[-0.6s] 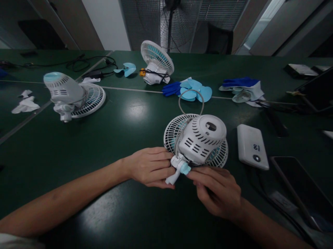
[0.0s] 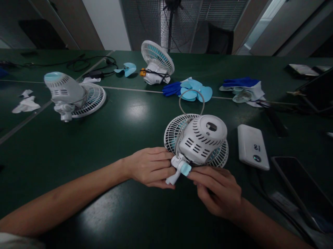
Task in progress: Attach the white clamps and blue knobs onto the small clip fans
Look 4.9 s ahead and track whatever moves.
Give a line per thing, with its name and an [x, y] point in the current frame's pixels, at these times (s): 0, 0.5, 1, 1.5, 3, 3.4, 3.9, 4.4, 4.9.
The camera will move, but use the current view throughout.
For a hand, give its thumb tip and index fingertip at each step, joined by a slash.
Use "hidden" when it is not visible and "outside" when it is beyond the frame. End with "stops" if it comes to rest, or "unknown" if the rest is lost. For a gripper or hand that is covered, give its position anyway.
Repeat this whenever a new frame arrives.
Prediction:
left hand: [174, 189]/[174, 173] [173, 189]/[174, 172] [173, 189]/[174, 173] [174, 190]/[174, 173] [173, 188]/[183, 167] [174, 190]/[184, 167] stops
right hand: [201, 181]/[187, 175] [199, 183]/[186, 176] [200, 179]/[189, 173] [200, 180]/[188, 175] [197, 173]/[189, 171] [191, 174]/[190, 171] [194, 177]/[190, 173] [194, 175]/[190, 171] [193, 174]/[190, 175]

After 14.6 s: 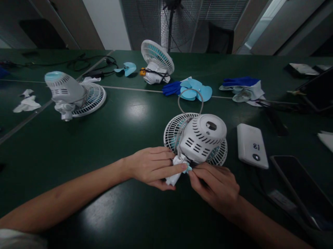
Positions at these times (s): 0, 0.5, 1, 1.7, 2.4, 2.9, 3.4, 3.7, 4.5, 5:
right hand: [192, 172]/[192, 178] [193, 172]/[190, 170] [195, 175]/[189, 171] [194, 172]/[191, 170] [199, 173]/[190, 173] [195, 174]/[191, 171] [195, 173]/[193, 171] [192, 172]/[192, 177] [192, 172]/[192, 177] [195, 174]/[191, 168]

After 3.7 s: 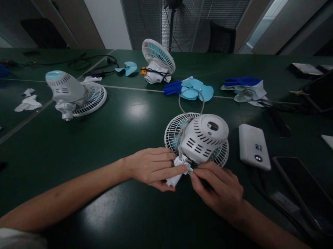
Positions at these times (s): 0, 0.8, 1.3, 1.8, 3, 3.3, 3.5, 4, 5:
right hand: [193, 173]/[193, 177] [193, 173]/[193, 177] [195, 174]/[192, 169] [194, 174]/[192, 175] [193, 174]/[192, 169] [193, 172]/[193, 178] [193, 176]/[191, 172] [192, 175]/[191, 169] [193, 172]/[192, 179]

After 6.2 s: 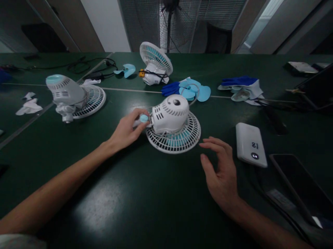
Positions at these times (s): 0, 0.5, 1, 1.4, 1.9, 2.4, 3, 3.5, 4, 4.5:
white clip fan with open motor back: [172, 122] [128, 91] stops
light blue knob: [144, 118] [114, 101] stops
white clamp arm: [137, 123] [111, 107] [115, 109] stops
white clip fan with blue cap: [75, 98] [75, 98] [75, 98] [75, 98] [75, 98] [75, 98] [81, 114] [130, 148] [180, 136] [181, 135]
white clamp arm: [67, 117] [67, 117] [67, 117] [67, 117] hidden hidden [93, 143] [128, 192] [160, 189] [160, 189]
left hand: [148, 123]/[148, 117] [119, 103]/[114, 97] [77, 113]/[59, 98] [75, 117]/[55, 106] [74, 112]/[65, 103] [76, 111]/[56, 100] [88, 130]/[76, 123] [122, 182]/[116, 186] [164, 158]/[168, 153] [133, 117]/[130, 113]
right hand: [207, 156]/[203, 147] [203, 154]/[197, 148] [202, 154]/[195, 152] [201, 155]/[194, 154] [201, 155]/[194, 155] [200, 155]/[193, 156] [198, 155]/[192, 156] [197, 155]/[191, 156] [203, 157]/[197, 154] [205, 157]/[197, 154]

